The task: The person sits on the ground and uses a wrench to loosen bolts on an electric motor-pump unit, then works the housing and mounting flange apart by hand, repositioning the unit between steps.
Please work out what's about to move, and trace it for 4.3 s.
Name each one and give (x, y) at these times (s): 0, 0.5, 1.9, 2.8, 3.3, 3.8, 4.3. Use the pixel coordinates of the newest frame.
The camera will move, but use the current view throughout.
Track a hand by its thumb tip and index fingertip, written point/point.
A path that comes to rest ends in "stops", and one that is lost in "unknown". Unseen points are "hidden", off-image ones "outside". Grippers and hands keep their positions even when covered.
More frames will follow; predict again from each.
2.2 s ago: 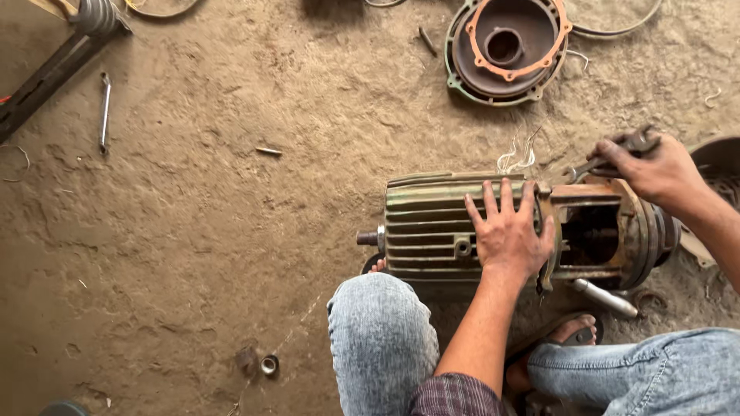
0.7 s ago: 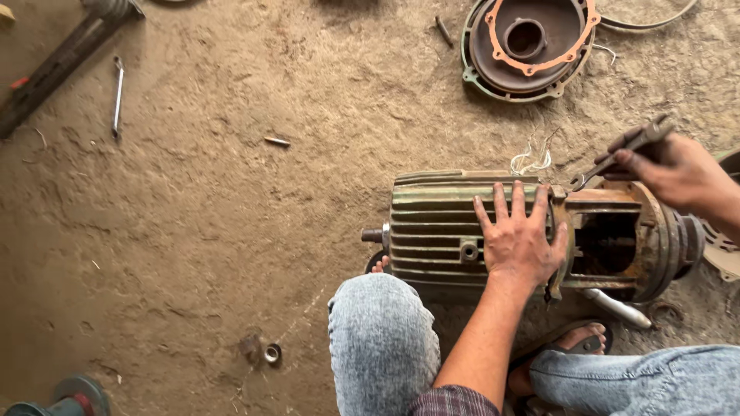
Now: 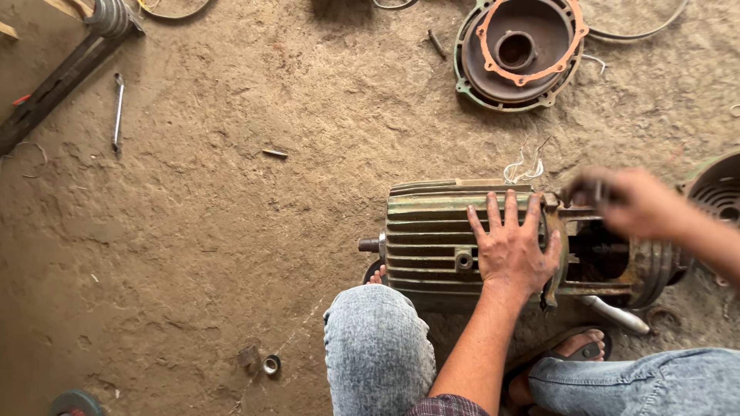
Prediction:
steel open-ended wrench: (590, 192) (582, 153) (584, 166) (571, 218) (592, 160) (631, 154) (568, 192)
right hand: (584, 196)/(570, 187) (580, 155)/(576, 155) (579, 181)/(573, 173) (595, 229)/(561, 206) (588, 165)/(582, 166) (619, 158)/(615, 160) (570, 207)/(566, 191)

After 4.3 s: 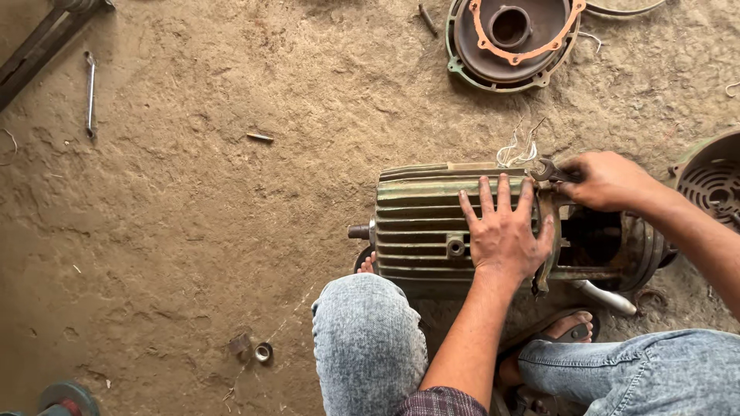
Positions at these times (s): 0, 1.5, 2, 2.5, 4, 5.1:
steel open-ended wrench: (561, 174) (551, 174) (549, 177) (580, 157) (577, 210) (609, 155)
right hand: (563, 189)/(559, 174) (555, 193)/(550, 175) (555, 192)/(552, 173) (572, 170)/(567, 159) (583, 208)/(574, 193) (597, 167)/(591, 164)

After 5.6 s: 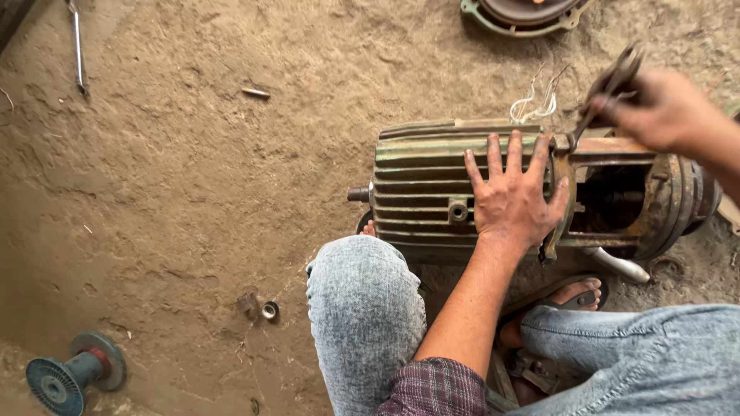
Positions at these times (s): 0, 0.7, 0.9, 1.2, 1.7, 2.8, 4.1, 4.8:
steel open-ended wrench: (605, 94) (585, 131) (577, 136) (574, 131) (553, 123) (554, 127) (562, 132) (562, 133)
left hand: (561, 182)/(542, 131) (562, 181)/(542, 132) (562, 183)/(540, 136) (557, 178)/(535, 129) (547, 148)/(532, 116) (546, 164)/(522, 125) (557, 181)/(533, 134) (561, 181)/(537, 134)
right hand: (598, 116)/(593, 111) (578, 149)/(581, 137) (583, 153)/(577, 124) (574, 146)/(571, 133) (563, 132)/(556, 127) (569, 136)/(560, 128) (567, 155)/(566, 127) (581, 155)/(568, 124)

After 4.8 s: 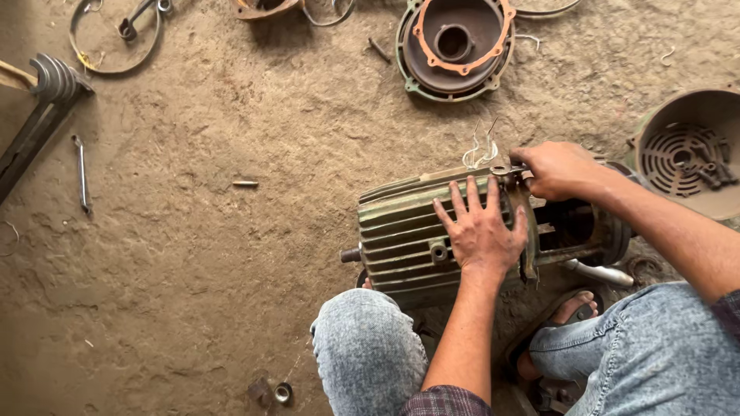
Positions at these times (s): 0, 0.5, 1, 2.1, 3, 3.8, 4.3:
steel open-ended wrench: (513, 170) (522, 169) (519, 166) (660, 190) (585, 280) (506, 259) (481, 265)
left hand: (521, 210)/(489, 175) (525, 210)/(493, 175) (524, 209)/(492, 174) (527, 192)/(496, 160) (517, 217)/(484, 174) (515, 223)/(482, 190) (501, 224)/(468, 193)
right hand: (534, 185)/(516, 161) (539, 184)/(524, 158) (539, 183)/(522, 154) (635, 210)/(650, 203) (583, 281)/(590, 272) (510, 281)/(510, 273) (483, 282)/(483, 276)

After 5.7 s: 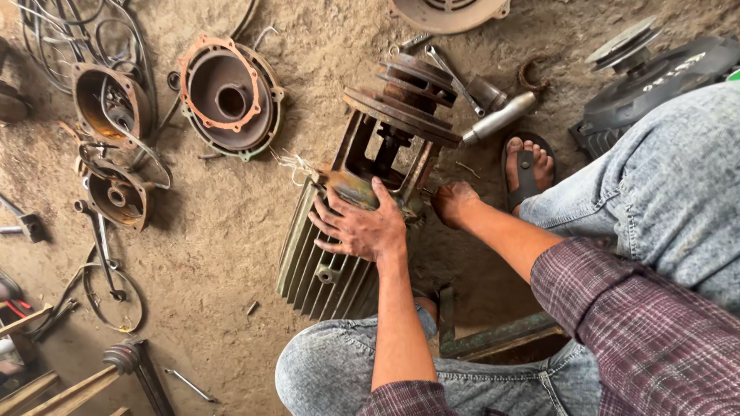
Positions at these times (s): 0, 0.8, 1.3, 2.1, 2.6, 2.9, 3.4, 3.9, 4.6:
steel open-ended wrench: (431, 194) (439, 191) (454, 175) (427, 202) (436, 196) (442, 199) (436, 198) (433, 199) (442, 194)
right hand: (449, 213)/(447, 213) (439, 201)/(435, 188) (453, 193)/(463, 176) (441, 211)/(442, 208) (445, 204)/(437, 197) (451, 207)/(441, 197) (451, 212)/(444, 203) (449, 210)/(448, 205) (451, 210)/(450, 199)

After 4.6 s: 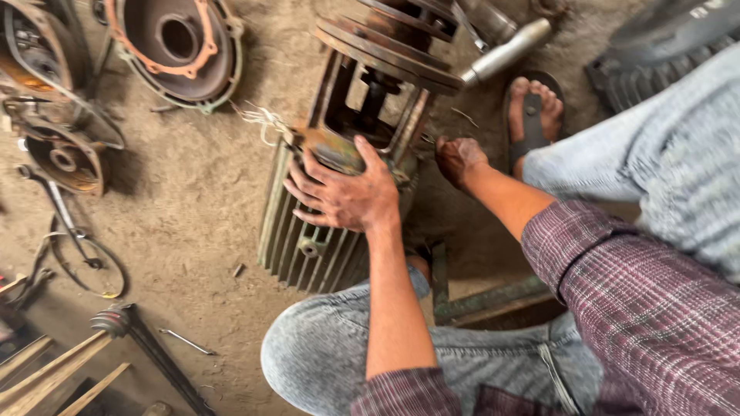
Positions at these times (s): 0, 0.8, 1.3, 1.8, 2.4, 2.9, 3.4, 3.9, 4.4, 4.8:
steel open-ended wrench: (434, 142) (417, 157) (427, 146) (422, 152) (418, 152) (424, 152) (434, 151) (423, 150) (427, 146) (432, 154)
right hand: (443, 159)/(442, 148) (428, 166)/(426, 160) (430, 157)/(428, 144) (434, 167)/(434, 165) (431, 167)/(429, 164) (431, 158)/(428, 149) (437, 168)/(442, 159) (422, 165)/(418, 148) (421, 152)/(422, 144) (434, 161)/(430, 146)

